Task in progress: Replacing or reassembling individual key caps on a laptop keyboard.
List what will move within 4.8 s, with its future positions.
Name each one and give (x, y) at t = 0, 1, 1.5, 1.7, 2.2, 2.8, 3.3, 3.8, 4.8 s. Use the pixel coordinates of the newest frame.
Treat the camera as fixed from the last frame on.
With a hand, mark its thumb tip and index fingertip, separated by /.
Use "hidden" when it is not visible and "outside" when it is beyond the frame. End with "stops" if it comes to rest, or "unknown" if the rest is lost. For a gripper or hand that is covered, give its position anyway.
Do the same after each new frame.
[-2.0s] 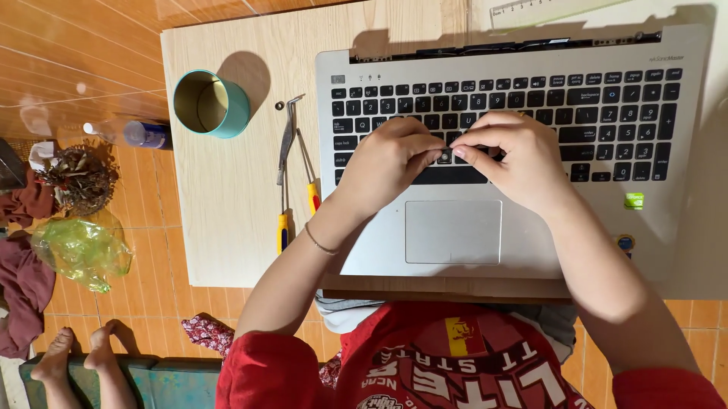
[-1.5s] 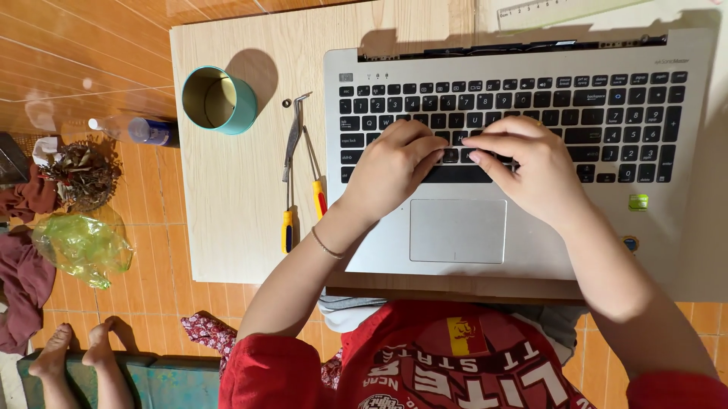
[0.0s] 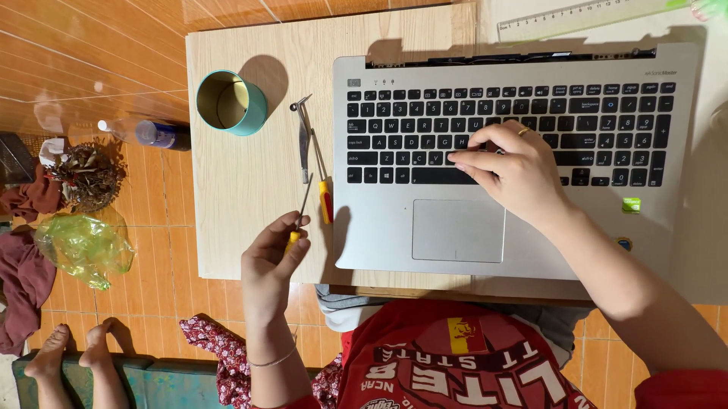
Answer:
yellow and black screwdriver: (297, 228) (434, 205) (445, 195) (450, 192) (434, 207) (435, 212) (448, 216) (453, 209) (476, 163)
left hand: (300, 239)/(295, 215) (418, 236)/(435, 192) (455, 203)/(457, 214) (440, 213)/(445, 204) (416, 240)/(435, 194) (416, 252)/(425, 209) (428, 252)/(438, 215) (436, 242)/(453, 199) (465, 210)/(465, 214)
right hand: (455, 165)/(457, 162) (487, 165)/(467, 156) (478, 173)/(464, 160) (477, 172)/(466, 159) (467, 171)/(465, 157) (467, 164)/(467, 155) (468, 166)/(467, 153) (493, 165)/(487, 153) (493, 169)/(485, 151)

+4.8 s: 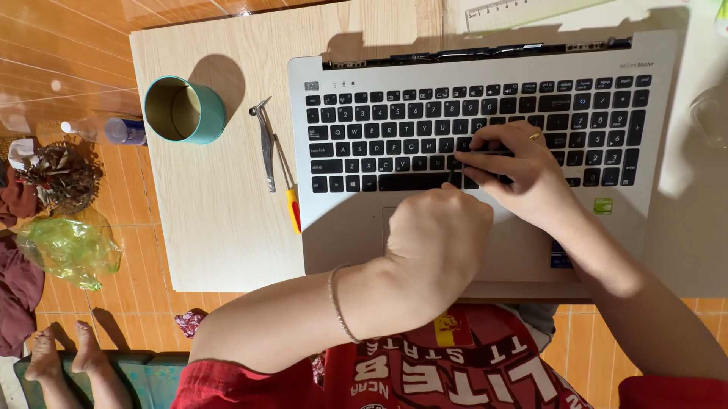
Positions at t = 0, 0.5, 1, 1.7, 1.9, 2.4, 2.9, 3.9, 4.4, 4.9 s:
yellow and black screwdriver: (448, 184) (436, 216) (417, 228) (432, 226) (442, 224) (452, 212) (447, 211) (453, 212) stops
left hand: (441, 226)/(442, 231) (422, 245)/(437, 203) (404, 265)/(416, 214) (411, 265)/(425, 221) (428, 258)/(444, 213) (441, 236)/(456, 199) (430, 241)/(449, 203) (457, 205)/(456, 213) (441, 239)/(453, 200) (440, 242)/(455, 198)
right hand: (472, 177)/(463, 160) (467, 178)/(462, 160) (464, 171)/(461, 160) (468, 175)/(461, 156) (488, 163)/(481, 144) (488, 170)/(480, 153) (488, 171)/(477, 156) (487, 177)/(479, 161) (482, 172)/(478, 156) (492, 172)/(479, 153)

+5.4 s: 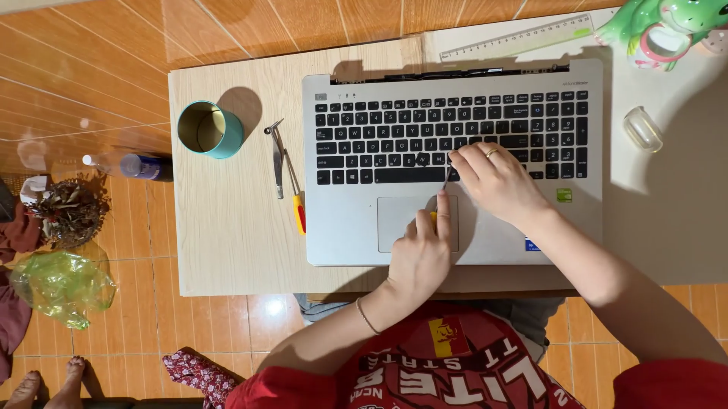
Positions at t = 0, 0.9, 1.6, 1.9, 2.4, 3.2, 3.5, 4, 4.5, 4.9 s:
yellow and black screwdriver: (437, 207) (256, 227) (269, 207) (269, 207) (269, 207) (400, 188) (458, 151) (271, 216) (245, 208) (249, 202)
left hand: (432, 233)/(438, 192) (262, 242)/(250, 221) (444, 199)/(447, 160) (451, 196)/(451, 161) (435, 223)/(439, 188) (404, 166)/(400, 162) (466, 157)/(460, 147) (277, 218)/(281, 212) (244, 210)/(237, 199) (255, 193)/(237, 177)
right hand: (468, 172)/(455, 154) (486, 172)/(479, 156) (480, 185)/(464, 164) (476, 190)/(468, 162) (470, 196)/(460, 164) (474, 202)/(463, 172) (471, 200)/(465, 174) (458, 193)/(460, 166) (461, 183)/(450, 166) (448, 190)/(449, 178)

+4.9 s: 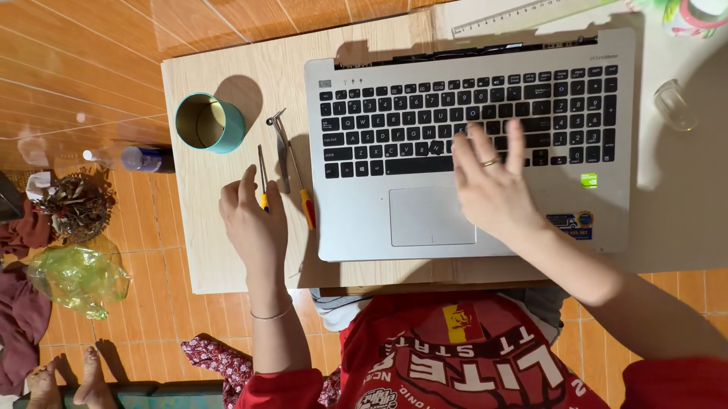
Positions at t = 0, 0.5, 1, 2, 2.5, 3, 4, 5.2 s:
yellow and black screwdriver: (265, 193) (266, 193) (263, 193) (466, 136) (260, 164) (254, 207) (272, 194) (272, 194)
black M key cap: (437, 148) (437, 148) (453, 148) (472, 147) (456, 148) (442, 144) stops
left hand: (270, 184)/(251, 168) (272, 205)/(257, 193) (267, 201)/(260, 193) (465, 142)/(457, 132) (260, 159)/(263, 153) (249, 203)/(253, 198) (418, 189)/(435, 153) (439, 178)/(439, 143)
right hand: (466, 175)/(467, 163) (484, 171)/(460, 144) (485, 173)/(456, 150) (494, 164)/(475, 147) (460, 163)/(462, 150) (444, 151)/(448, 146) (468, 159)/(461, 154) (456, 182)/(456, 157)

